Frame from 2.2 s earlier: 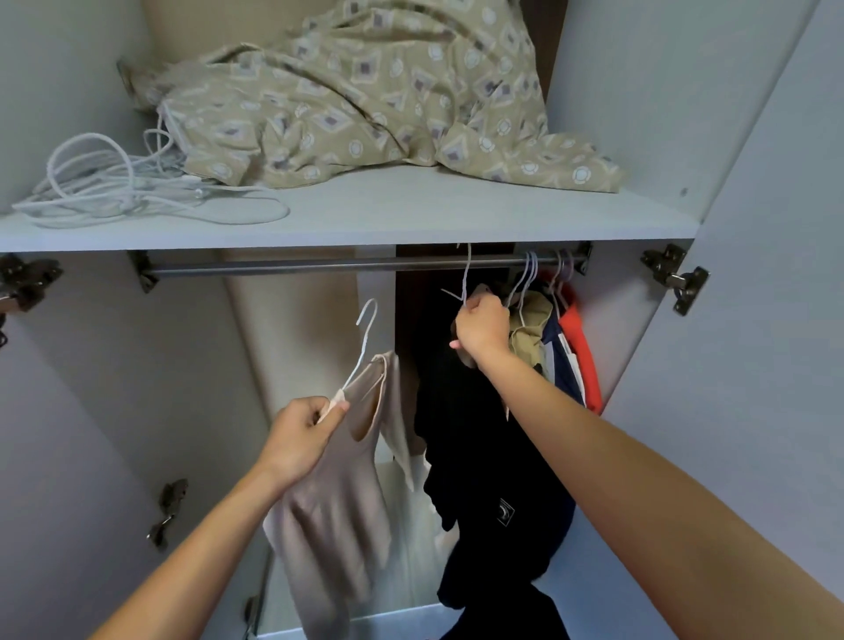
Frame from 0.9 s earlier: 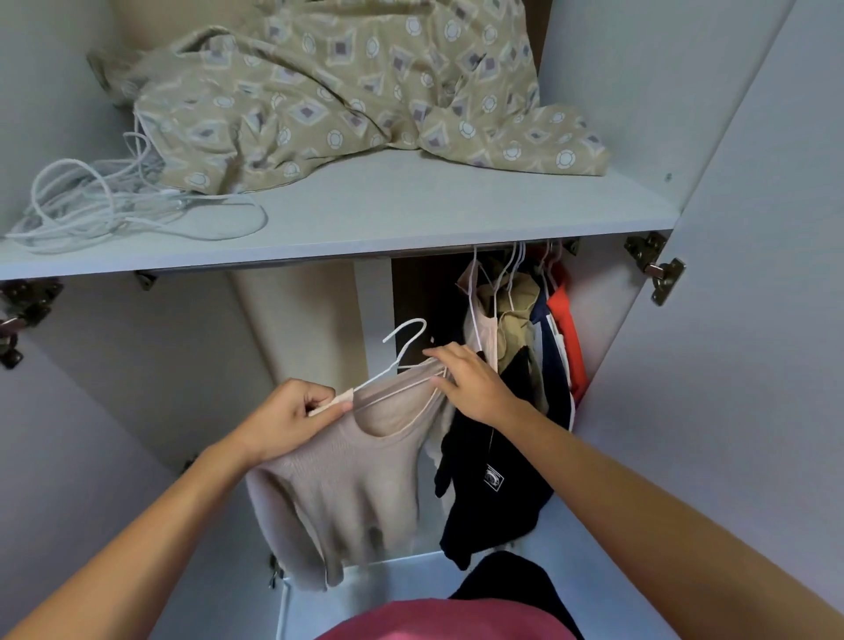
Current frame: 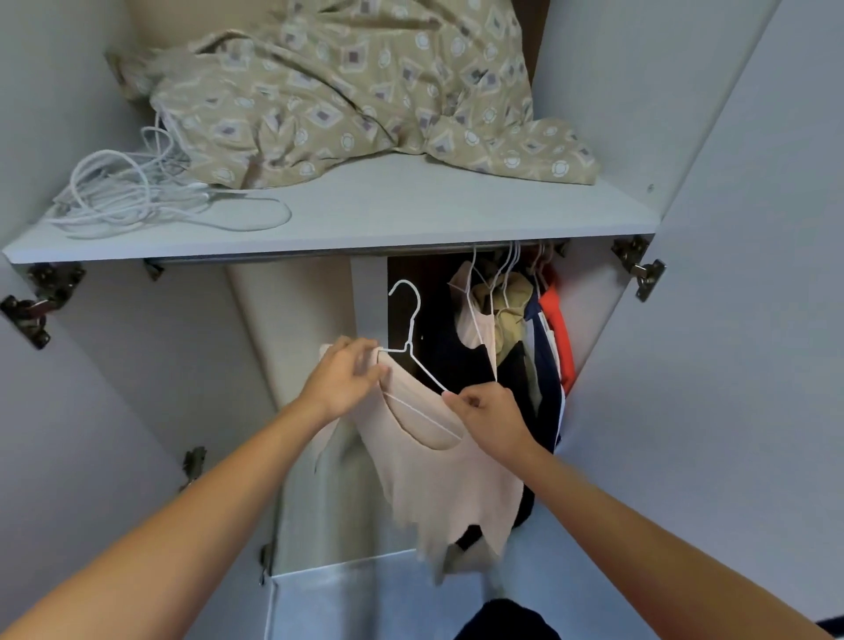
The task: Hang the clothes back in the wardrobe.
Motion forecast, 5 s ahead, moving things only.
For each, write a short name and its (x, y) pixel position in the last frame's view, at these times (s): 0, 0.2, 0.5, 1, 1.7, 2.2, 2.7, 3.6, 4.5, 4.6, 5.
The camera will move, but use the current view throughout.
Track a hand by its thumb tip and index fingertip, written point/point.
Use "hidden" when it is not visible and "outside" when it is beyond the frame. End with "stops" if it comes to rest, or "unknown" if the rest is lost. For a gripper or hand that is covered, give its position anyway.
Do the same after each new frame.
pale pink top on hanger: (435, 468) (446, 448) (443, 417) (444, 404) (417, 359) (400, 347) hidden hidden hidden hidden hidden
left hand: (383, 364)/(377, 346) (414, 336)/(403, 318) (437, 305)/(422, 294) (432, 290)/(425, 280) (338, 363)/(324, 351) (180, 585)/(126, 581) unknown
right hand: (446, 395)/(479, 422) (450, 377)/(476, 402) (458, 349)/(477, 372) (453, 322)/(463, 344) (424, 371)/(426, 351) (245, 508)/(223, 480) unknown

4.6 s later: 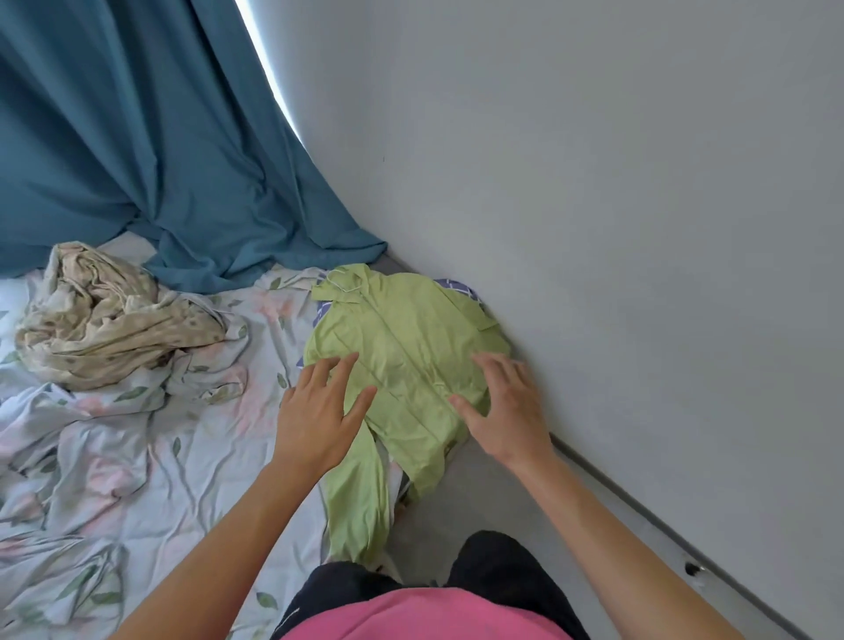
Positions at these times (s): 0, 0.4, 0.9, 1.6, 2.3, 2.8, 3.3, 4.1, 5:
lime green jacket on hanger: (396, 363) (396, 363) (400, 366) (421, 383) (405, 527) outside outside outside outside
left hand: (370, 386)/(354, 356) (364, 329)/(343, 324) (357, 307)/(337, 308) (372, 341)/(370, 359) outside outside outside outside outside
right hand: (452, 392)/(473, 357) (434, 319)/(438, 299) (396, 290)/(395, 273) (424, 302)/(431, 303) (417, 482)/(420, 474) outside outside outside outside

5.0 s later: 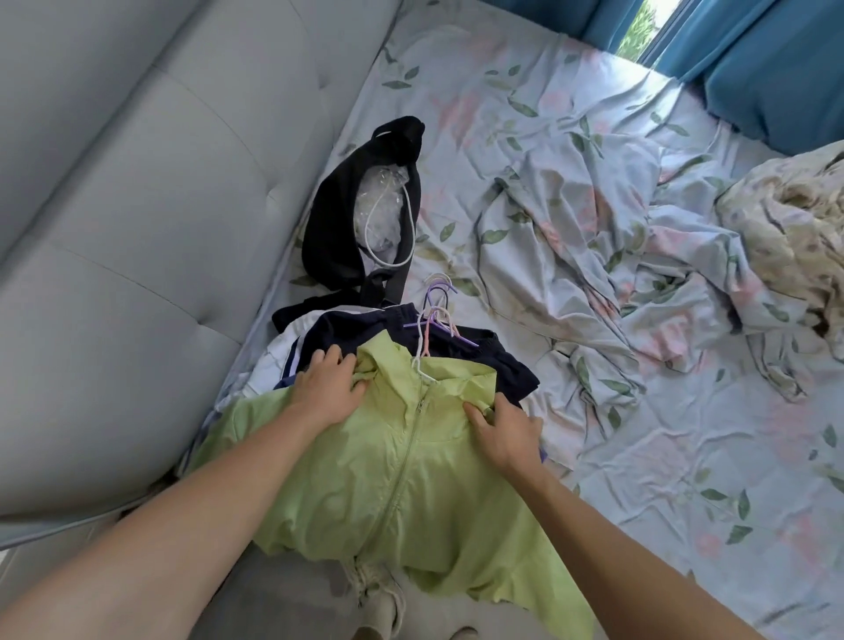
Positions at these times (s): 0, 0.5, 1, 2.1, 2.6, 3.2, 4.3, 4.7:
lime green jacket on hanger: (402, 468) (382, 608) hidden hidden hidden hidden hidden hidden
blue trousers on pink hanger: (429, 504) (523, 621) outside hidden hidden hidden outside hidden
left hand: (366, 380)/(351, 375) (239, 520)/(223, 509) unknown
right hand: (469, 400)/(487, 419) (481, 532)/(498, 508) unknown

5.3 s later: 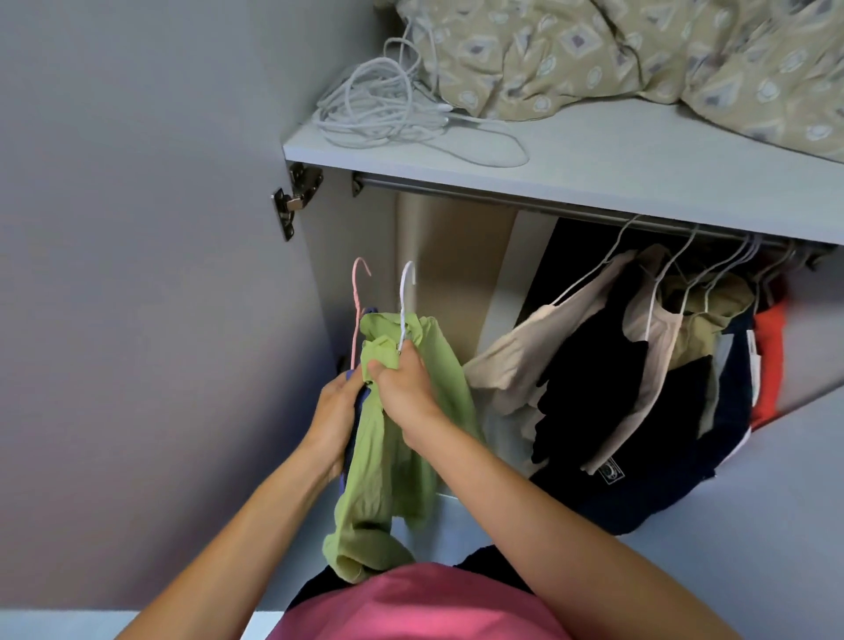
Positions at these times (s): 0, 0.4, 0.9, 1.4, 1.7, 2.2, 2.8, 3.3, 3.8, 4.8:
lime green jacket on hanger: (393, 442) (435, 413) (519, 362) (545, 366) (552, 381) (552, 384) (574, 376) stops
blue trousers on pink hanger: (355, 422) (387, 437) (453, 375) (485, 364) (488, 366) (484, 370) (496, 366) (473, 367) (433, 360) (397, 311)
left hand: (377, 365)/(387, 380) (419, 344)/(423, 359) (468, 288)/(471, 302) (478, 286)/(479, 298) (481, 287)/(482, 301) (486, 288)/(487, 302) (491, 297)/(493, 313) (453, 285)/(452, 315) (414, 264)/(409, 290) (364, 369)/(349, 348)
right hand: (375, 362)/(385, 343) (459, 343)/(467, 343) (561, 279)/(569, 278) (580, 274)/(597, 259) (581, 287)/(611, 246) (573, 330)/(577, 297) (596, 336)/(612, 305) (457, 274)/(462, 242) (430, 258)/(414, 236) (401, 287)/(388, 256)

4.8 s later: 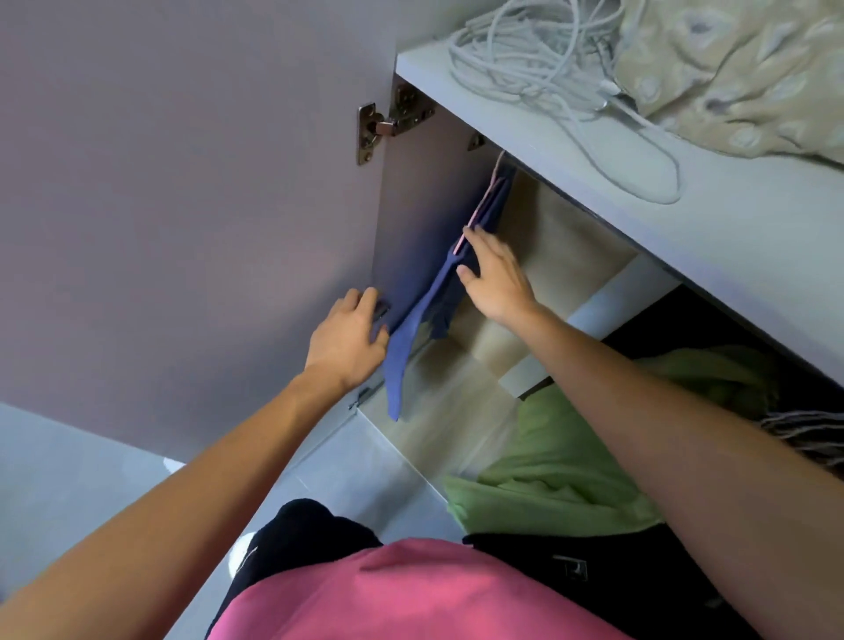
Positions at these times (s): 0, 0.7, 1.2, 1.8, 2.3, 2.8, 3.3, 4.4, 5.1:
left hand: (381, 328)/(379, 300) (129, 538)/(100, 495) outside unknown
right hand: (463, 268)/(469, 229) (233, 458)/(230, 408) outside unknown

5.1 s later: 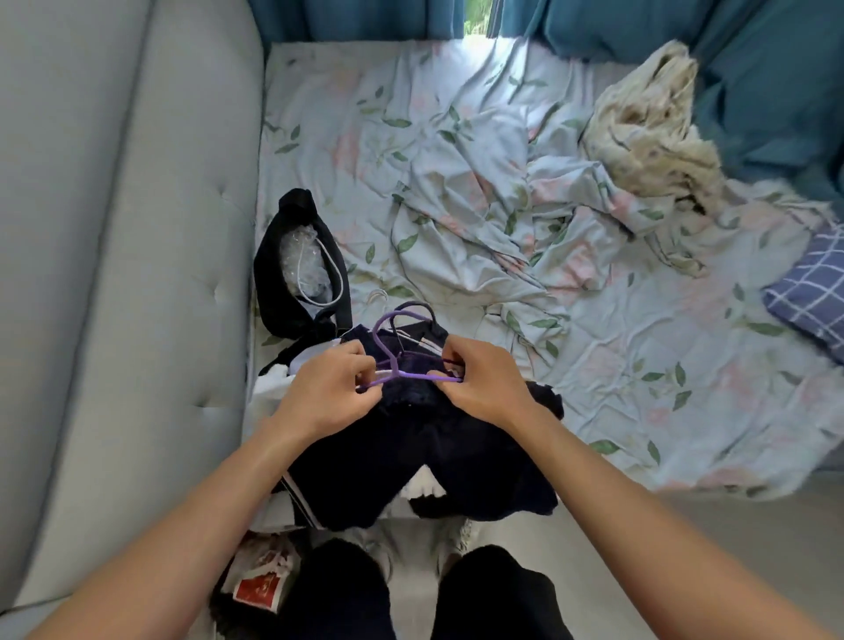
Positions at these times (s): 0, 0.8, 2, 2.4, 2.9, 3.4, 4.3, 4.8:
navy striped shorts on purple hanger: (419, 442) outside outside outside outside outside outside outside
white garment on dark hanger: (423, 484) outside outside outside hidden outside outside outside
left hand: (374, 389)/(360, 393) outside unknown
right hand: (433, 375)/(459, 371) outside unknown

